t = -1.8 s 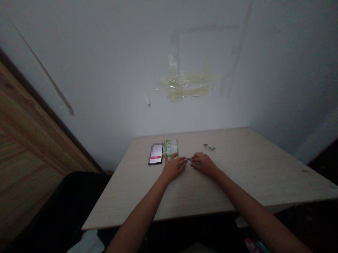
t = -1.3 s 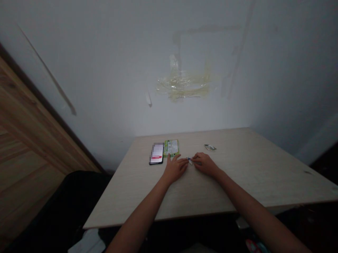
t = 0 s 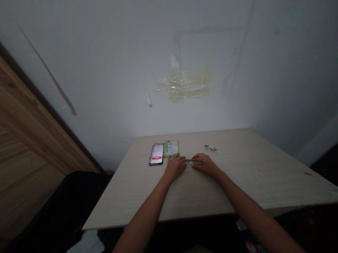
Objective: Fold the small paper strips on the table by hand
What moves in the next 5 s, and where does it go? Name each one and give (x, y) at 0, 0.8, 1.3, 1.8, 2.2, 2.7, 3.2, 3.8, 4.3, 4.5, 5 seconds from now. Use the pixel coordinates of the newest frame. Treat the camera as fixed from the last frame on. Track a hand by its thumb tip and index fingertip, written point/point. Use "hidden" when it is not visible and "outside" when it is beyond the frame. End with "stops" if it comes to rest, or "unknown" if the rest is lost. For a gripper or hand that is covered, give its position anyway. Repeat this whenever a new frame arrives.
left hand: (186, 166)/(188, 161) (190, 162)/(190, 158) (191, 160)/(191, 159) (191, 161)/(191, 159) (190, 160)/(189, 158) (187, 163)/(189, 161) stops
right hand: (193, 166)/(191, 162) (194, 158)/(192, 156) (194, 159)/(192, 156) (193, 159)/(192, 157) (195, 159)/(192, 158) (194, 161)/(192, 161) (194, 163)/(192, 163) stops

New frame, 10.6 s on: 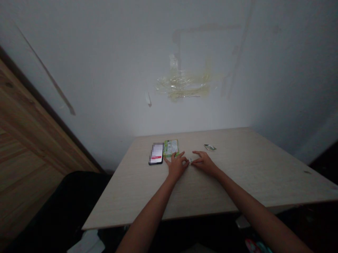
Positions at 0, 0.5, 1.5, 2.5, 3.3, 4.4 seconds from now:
right hand: (193, 164)/(192, 163) (193, 162)/(192, 162) (194, 162)/(192, 159) (194, 160)/(193, 161) (196, 158)/(196, 159) (198, 158)/(198, 159)

